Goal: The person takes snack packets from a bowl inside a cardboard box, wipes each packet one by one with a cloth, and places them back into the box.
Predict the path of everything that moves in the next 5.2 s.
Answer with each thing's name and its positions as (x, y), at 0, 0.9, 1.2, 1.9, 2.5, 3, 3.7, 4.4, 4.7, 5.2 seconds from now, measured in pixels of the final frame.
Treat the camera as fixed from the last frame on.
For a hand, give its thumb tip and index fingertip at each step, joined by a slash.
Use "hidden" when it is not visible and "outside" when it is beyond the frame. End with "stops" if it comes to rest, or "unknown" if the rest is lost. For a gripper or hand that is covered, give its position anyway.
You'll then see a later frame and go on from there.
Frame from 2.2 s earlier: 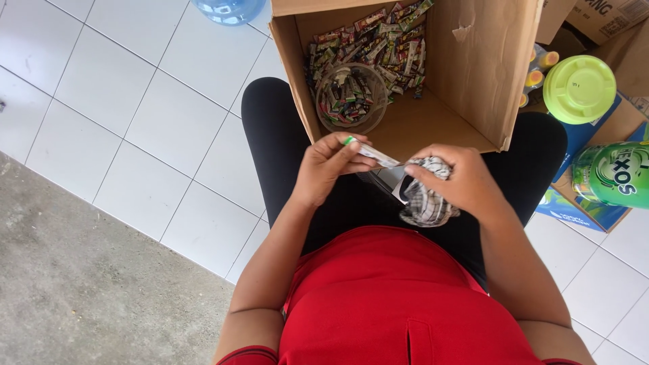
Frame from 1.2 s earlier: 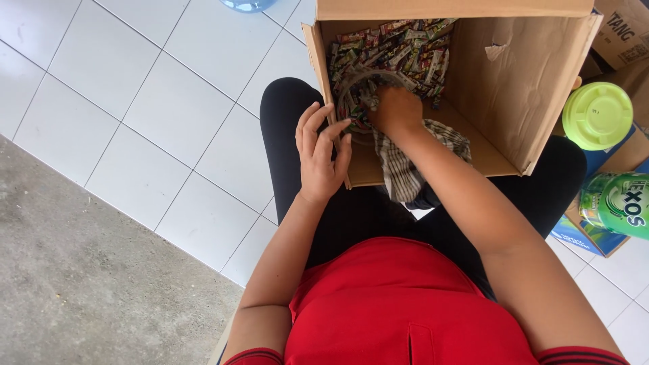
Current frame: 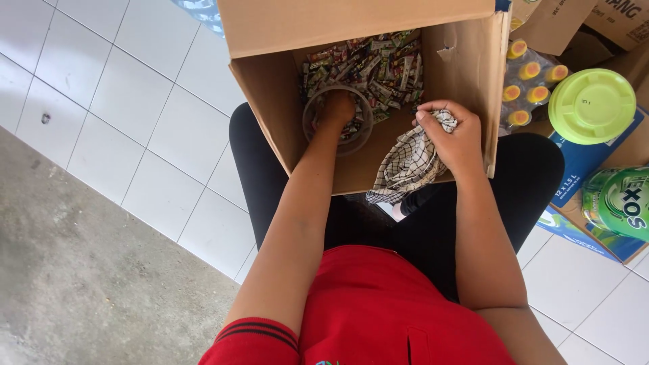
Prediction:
checkered cloth: (412, 162) (411, 161) (404, 167) (404, 136) (376, 227) (375, 193) (384, 191) (420, 172) (422, 171) (406, 178)
white snack packet with pink tip: hidden hidden hidden hidden (356, 163) (350, 158) (341, 152) hidden hidden hidden
left hand: (349, 98)/(348, 103) (356, 101)/(352, 96) (352, 127)/(350, 102) (354, 159)/(360, 143) (346, 163)/(360, 154) (332, 174)/(339, 172) (343, 157)/(347, 137) (337, 105)/(323, 93) (329, 117)/(323, 101) (338, 124)/(333, 120)
right hand: (419, 113)/(419, 109) (420, 111)/(421, 109) (416, 126)/(418, 114) (396, 101)/(408, 108) (370, 190)/(368, 185) (323, 194)/(316, 170) (334, 192)/(333, 184) (415, 130)/(419, 122) (414, 128)/(417, 121) (386, 128)/(388, 113)

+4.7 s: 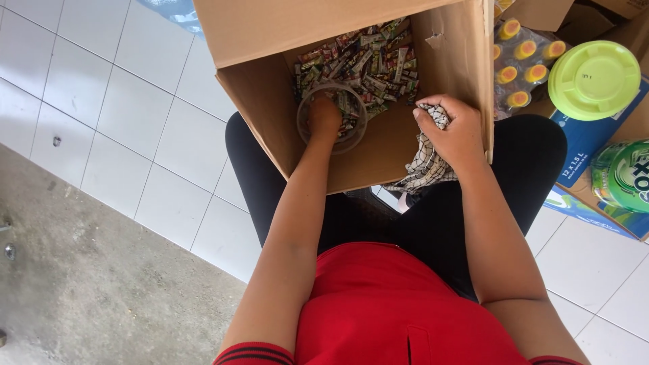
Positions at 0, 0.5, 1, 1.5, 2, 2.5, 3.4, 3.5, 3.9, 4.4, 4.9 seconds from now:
checkered cloth: (428, 157) (416, 165) (403, 156) (405, 197) (370, 215) (392, 202) (428, 177) (428, 174) (408, 148) (412, 153) (403, 202)
green snack packet: hidden hidden hidden (369, 156) (373, 174) (376, 192) hidden hidden hidden hidden hidden
left hand: (331, 109)/(324, 93) (341, 115)/(335, 112) (318, 154)/(323, 138) (356, 148)/(380, 142) (373, 175)/(383, 179) (375, 193)/(379, 177) (339, 99)/(344, 94) (341, 102)/(345, 100) (349, 135)/(354, 124) (336, 148)/(341, 135) (363, 145)/(374, 135)
right hand: (416, 112)/(419, 104) (390, 114)/(391, 98) (379, 128)/(384, 124) (374, 178)/(364, 166) (343, 180)/(343, 172) (381, 152)/(387, 158) (440, 115)/(439, 126) (439, 110)/(437, 118) (405, 105)/(409, 99) (414, 112)/(419, 105) (379, 168)/(384, 151)

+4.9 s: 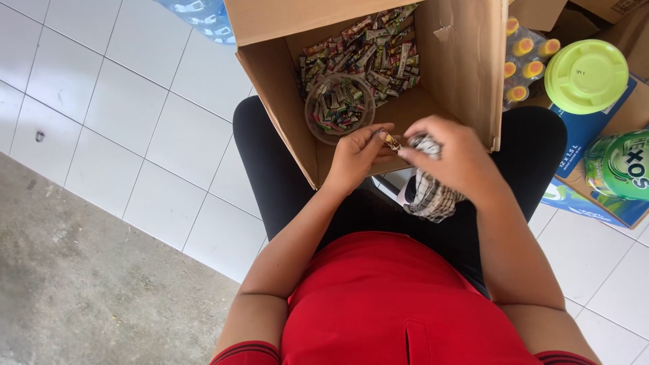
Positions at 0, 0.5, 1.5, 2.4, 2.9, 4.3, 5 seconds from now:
checkered cloth: (430, 186) (409, 181) (442, 170) (391, 154) (444, 161) (405, 192) (428, 162)
brown and yellow snack packet: (393, 142) (370, 147) hidden hidden hidden hidden hidden
green snack packet: hidden hidden hidden hidden (414, 105) (375, 143) hidden
left hand: (383, 135)/(392, 127) (351, 141)/(357, 139) (352, 111)/(345, 94) (354, 112)/(352, 91) (358, 110)/(349, 90) (357, 158)/(348, 136) (336, 122)/(339, 113)
right hand: (405, 153)/(410, 136) (379, 161)/(386, 145) (437, 117)/(435, 119) (381, 126)/(384, 122) (423, 114)/(421, 109) (387, 160)/(391, 160) (411, 132)/(413, 125)

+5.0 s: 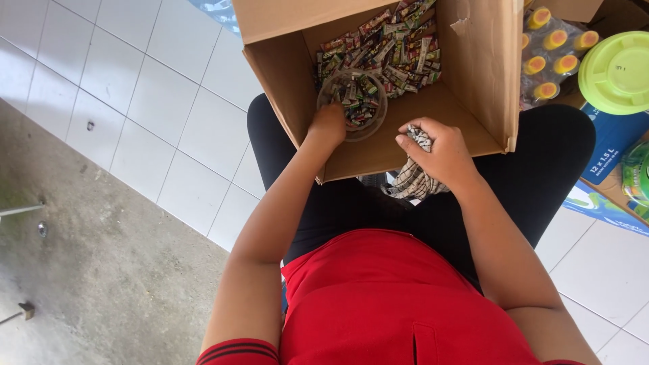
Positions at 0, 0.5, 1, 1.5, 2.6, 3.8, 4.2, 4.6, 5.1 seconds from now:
checkered cloth: (416, 170) (416, 163) (428, 159) (412, 125) (367, 186) (433, 180) (438, 177) (438, 177) (442, 166)
dark snack packet: hidden hidden hidden hidden (365, 189) (352, 132) hidden hidden hidden
left hand: (337, 122)/(341, 112) (341, 107)/(341, 107) (347, 108)/(344, 107) (359, 141)/(363, 123) (378, 158)/(389, 148) (340, 136)/(350, 124) (342, 119)/(342, 107) (343, 116)/(341, 105) (361, 113)/(349, 97)
right hand: (398, 139)/(403, 132) (398, 134)/(401, 126) (414, 124)/(417, 119) (415, 95)/(416, 92) (349, 162)/(360, 130) (414, 144)/(413, 142) (417, 143)/(415, 140) (416, 142)/(414, 139) (424, 121)/(427, 115)

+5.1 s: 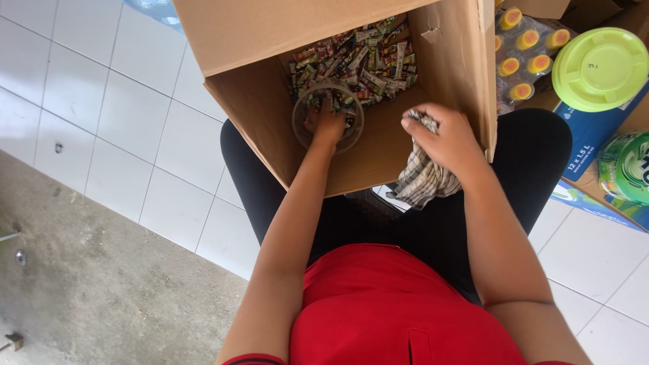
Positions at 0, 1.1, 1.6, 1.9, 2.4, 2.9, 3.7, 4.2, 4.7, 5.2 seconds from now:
checkered cloth: (425, 170) (421, 182) (362, 204) (384, 210) (391, 222) (421, 186) (428, 180) (407, 145) (406, 171) (365, 220)
white and red snack packet: hidden (376, 124) (369, 162) (364, 190) (350, 210) hidden hidden hidden hidden hidden
white and red snack packet: hidden hidden hidden hidden hidden hidden hidden hidden (372, 111) (358, 194)
left hand: (342, 113)/(328, 96) (339, 145)/(345, 129) (367, 168)/(373, 159) (343, 197)/(351, 186) (337, 216)/(339, 199) (336, 125)/(342, 112) (351, 102)/(334, 82) (354, 155)/(342, 127) (335, 156)/(331, 133) (364, 188)/(365, 186)
right hand: (404, 126)/(407, 118) (391, 140)/(389, 126) (336, 184)/(345, 155) (373, 165)/(384, 159) (357, 216)/(366, 206) (407, 151)/(412, 145) (409, 145)/(413, 140) (389, 100)/(396, 77) (382, 134)/(378, 127) (348, 194)/(360, 162)

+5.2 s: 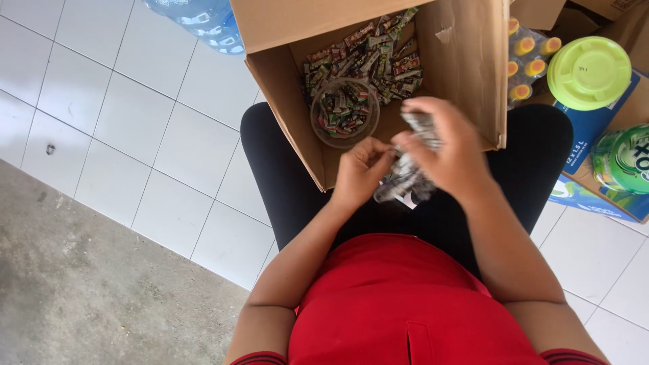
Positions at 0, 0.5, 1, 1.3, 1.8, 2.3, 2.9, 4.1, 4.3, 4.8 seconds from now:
checkered cloth: (410, 164) (411, 203) (440, 168) (451, 165) (453, 159) (430, 149) (417, 131) (415, 182) (415, 192) (426, 184)
white and red snack packet: (393, 152) (386, 184) (353, 127) hidden hidden hidden hidden hidden hidden hidden
green snack packet: hidden hidden hidden hidden hidden hidden hidden (367, 154) (365, 158) (352, 120)
left hand: (392, 155)/(392, 154) (388, 186)/(386, 181) (356, 130)/(356, 120) (359, 104)/(362, 100) (346, 113)/(347, 107) (389, 142)/(391, 124) (389, 138)/(394, 127) (352, 147)/(359, 137) (353, 153)/(362, 144) (350, 126)/(357, 122)
right hand: (395, 137)/(405, 109) (388, 196)/(388, 179) (428, 133)/(425, 128) (447, 119)/(444, 116) (451, 112)/(447, 108) (423, 90)/(420, 79) (409, 101)/(418, 95) (369, 172)/(368, 150) (374, 176)/(376, 171) (401, 150)/(402, 155)

